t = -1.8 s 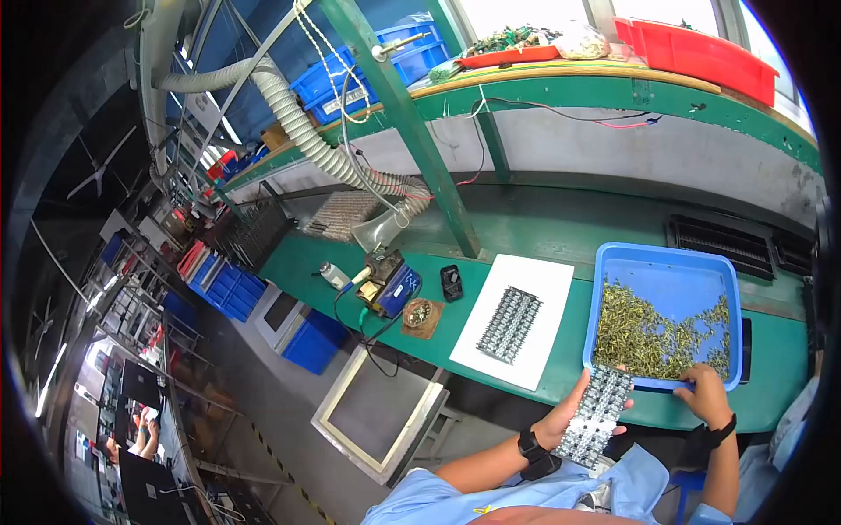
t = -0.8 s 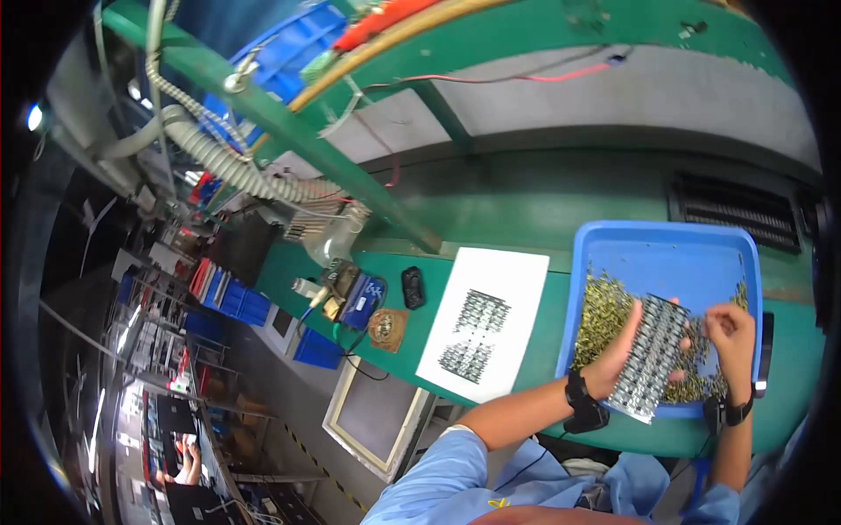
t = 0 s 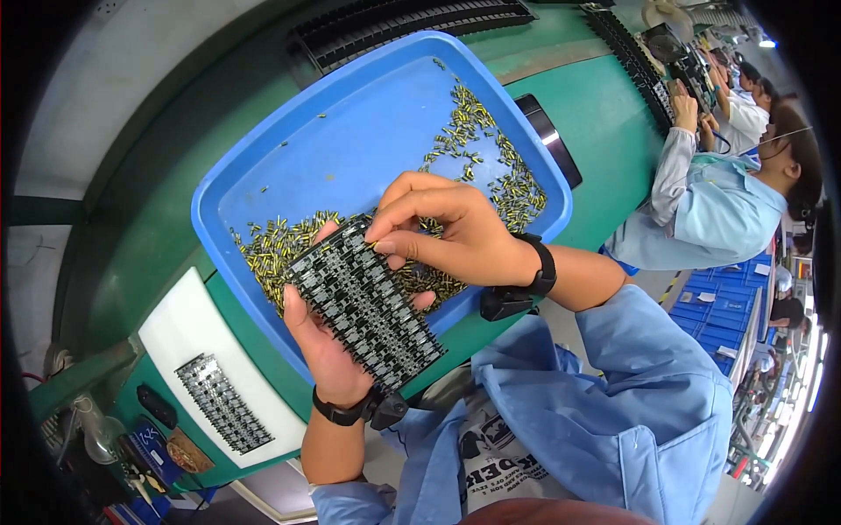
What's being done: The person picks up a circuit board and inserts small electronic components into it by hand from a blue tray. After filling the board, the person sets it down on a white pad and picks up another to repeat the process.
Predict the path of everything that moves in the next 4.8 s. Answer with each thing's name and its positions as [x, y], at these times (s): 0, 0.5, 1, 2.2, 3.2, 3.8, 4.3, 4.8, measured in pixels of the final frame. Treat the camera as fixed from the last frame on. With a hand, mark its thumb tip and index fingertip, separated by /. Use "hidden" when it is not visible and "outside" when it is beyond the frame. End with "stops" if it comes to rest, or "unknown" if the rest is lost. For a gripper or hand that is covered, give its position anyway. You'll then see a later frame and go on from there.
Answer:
black circuit board panel: [365, 304] [366, 307] [368, 305] [378, 309] [379, 321] [383, 322] [370, 318] [348, 315]
small black and yellow capacitor: [372, 244] [370, 248] [372, 246] [349, 263] [350, 271] [352, 275] hidden hidden
left hand: [281, 281]/[329, 224] [282, 282]/[330, 227] [282, 288]/[332, 229] [291, 291]/[337, 229] [302, 291]/[348, 234] [301, 294]/[360, 238] [279, 280]/[334, 226] [269, 273]/[311, 218]
right hand: [385, 246]/[368, 240] [387, 248]/[370, 242] [385, 248]/[368, 240] [370, 266]/[359, 257] [398, 291]/[360, 264] [398, 289]/[360, 269] [389, 273]/[353, 260] [420, 300]/[407, 289]

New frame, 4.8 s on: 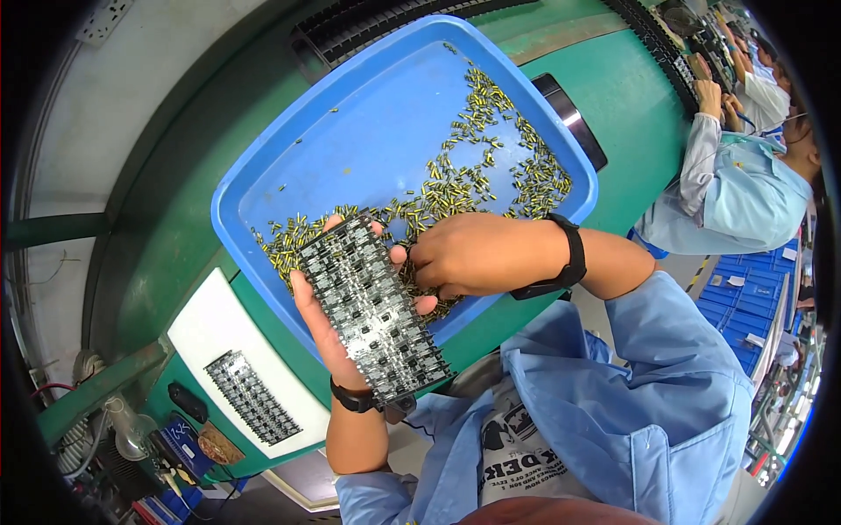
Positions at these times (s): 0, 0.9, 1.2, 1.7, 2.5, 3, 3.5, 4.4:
black circuit board panel: [372, 310] [356, 271] [367, 268] [342, 293] [360, 305] [362, 306] [354, 302] [328, 290]
small black and yellow capacitor: hidden [412, 203] [410, 183] [345, 254] [340, 266] [341, 270] hidden hidden
left hand: [291, 272]/[330, 215] [274, 228]/[322, 181] [293, 231]/[335, 187] [266, 267]/[317, 211] [272, 272]/[324, 219] [274, 274]/[330, 220] [270, 270]/[317, 218] [254, 264]/[286, 210]
right hand: [446, 292]/[433, 281] [425, 197]/[420, 196] [419, 181]/[416, 178] [362, 253]/[352, 243] [356, 270]/[346, 262] [357, 274]/[347, 266] [368, 279]/[344, 267] [381, 269]/[379, 259]

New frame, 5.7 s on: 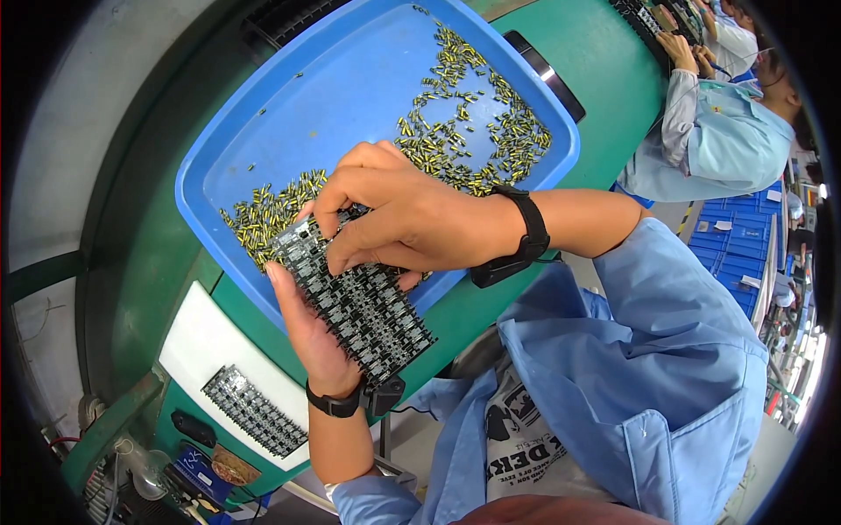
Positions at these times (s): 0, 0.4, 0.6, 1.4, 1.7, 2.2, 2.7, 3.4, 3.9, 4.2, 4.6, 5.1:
black circuit board panel: [353, 299] [356, 299] [360, 298] [365, 296] [367, 294] [351, 291] [309, 295] [320, 293] [315, 297] [313, 297] [316, 297] [329, 295]
left hand: [264, 264]/[315, 211] [269, 263]/[325, 211] [273, 260]/[334, 215] [283, 249]/[344, 201] [278, 253]/[327, 202] [262, 263]/[303, 205] [227, 289]/[250, 223] [233, 289]/[256, 224] [230, 290]/[254, 224] [230, 291]/[252, 226] [231, 292]/[252, 228] [241, 283]/[275, 221]
right hand: [355, 271]/[344, 271] [363, 267]/[347, 271] [371, 262]/[350, 268] [390, 266]/[354, 263] [398, 274]/[356, 272] [372, 273]/[333, 270] [373, 270]/[367, 249] [389, 292]/[393, 276] [358, 257]/[354, 253] [366, 254]/[369, 248] [378, 290]/[379, 278] [346, 237]/[331, 234]

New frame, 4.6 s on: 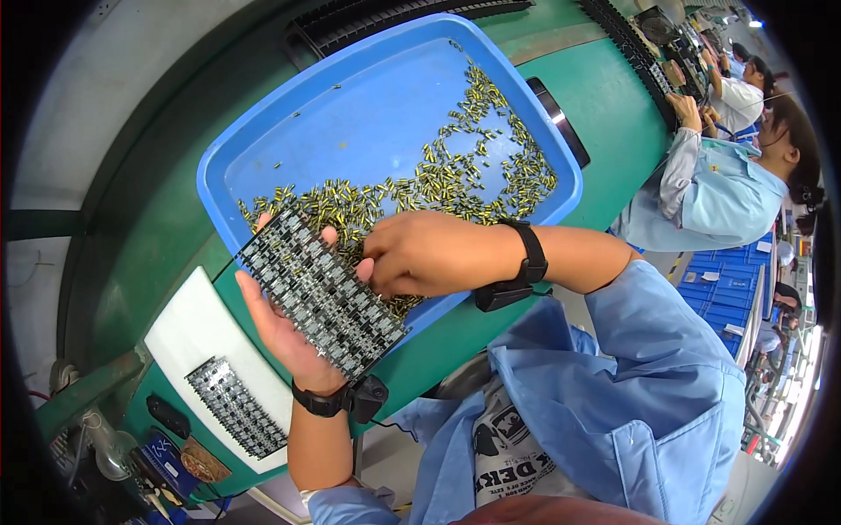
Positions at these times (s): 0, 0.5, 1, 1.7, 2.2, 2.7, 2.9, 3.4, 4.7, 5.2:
black circuit board panel: [322, 294] [335, 294] [347, 298] [356, 296] [354, 293] [354, 294] [357, 297] [355, 302] [337, 299] [336, 295]
small black and yellow capacitor: [357, 249] [352, 240] [353, 244] [359, 283] [362, 292] [362, 298] [360, 297] hidden hidden hidden
small black and yellow capacitor: hidden hidden hidden hidden hidden hidden hidden hidden [360, 254] [356, 235]
left hand: [238, 275]/[269, 217] [251, 268]/[293, 214] [263, 271]/[308, 214] [271, 274]/[314, 219] [270, 277]/[312, 217] [274, 282]/[317, 218] [273, 273]/[323, 217] [275, 266]/[323, 215] [247, 272]/[289, 210] [253, 269]/[291, 208]
right hand: [382, 296]/[384, 285] [363, 240]/[349, 235] [364, 245]/[356, 247] [376, 289]/[370, 276] [383, 298]/[373, 284] [398, 300]/[376, 287] [386, 302]/[370, 283] [377, 303]/[354, 290] [374, 260]/[363, 253] [369, 243]/[357, 235]

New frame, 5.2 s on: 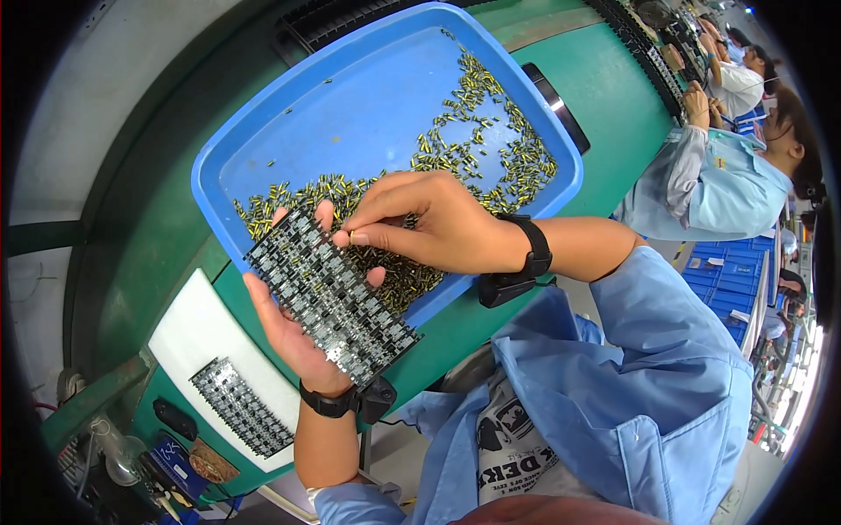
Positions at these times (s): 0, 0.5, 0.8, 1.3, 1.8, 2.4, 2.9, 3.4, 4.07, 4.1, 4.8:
black circuit board panel: [331, 295] [345, 286] [345, 289] [346, 294] [345, 294] [342, 296] [313, 300] [292, 291] [310, 290] [313, 290] [323, 292]
small black and yellow capacitor: [348, 235] [353, 283] [356, 295] [357, 303] [356, 305] hidden hidden hidden hidden hidden hidden
small black and yellow capacitor: hidden hidden hidden hidden hidden hidden hidden hidden [372, 262] [368, 263] [372, 243]
left hand: [247, 274]/[282, 209] [254, 270]/[301, 207] unknown
right hand: [362, 242]/[350, 234] [371, 284]/[358, 274] [374, 295]/[362, 290] [381, 302]/[365, 298] [394, 307]/[364, 304] [383, 315]/[352, 303] outside/[434, 522] [396, 289]/[401, 278] [382, 268]/[376, 264] [383, 267]/[375, 263] [374, 240]/[364, 237]

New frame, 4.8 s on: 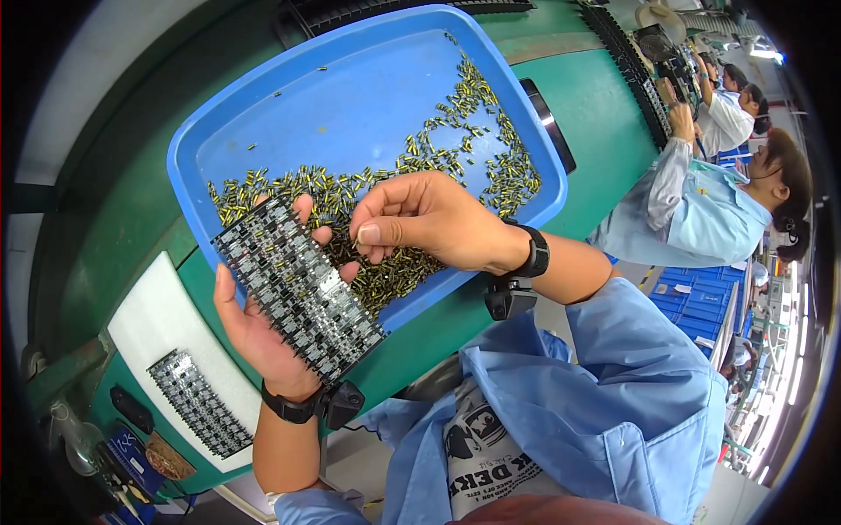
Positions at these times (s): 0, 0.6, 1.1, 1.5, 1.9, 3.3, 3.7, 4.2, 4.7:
small black and yellow capacitor: [356, 240] [336, 314] [333, 315] [335, 318] hidden hidden hidden hidden hidden
small black and yellow capacitor: hidden hidden hidden hidden hidden [350, 266] [339, 319] stops
left hand: [219, 265]/[267, 200] [229, 265]/[279, 201] [233, 265]/[279, 199] [235, 263]/[286, 197] [231, 261]/[279, 199] [215, 259]/[293, 201] [220, 266]/[295, 207] [215, 274]/[288, 207] [217, 273]/[302, 209]
right hand: [359, 236]/[348, 234] [348, 321]/[334, 310] [345, 316]/[332, 304] [354, 313]/[336, 308] [361, 315]/[327, 306] [364, 267]/[357, 258] [357, 316]/[344, 309] [356, 321]/[342, 315] [358, 313]/[346, 310]

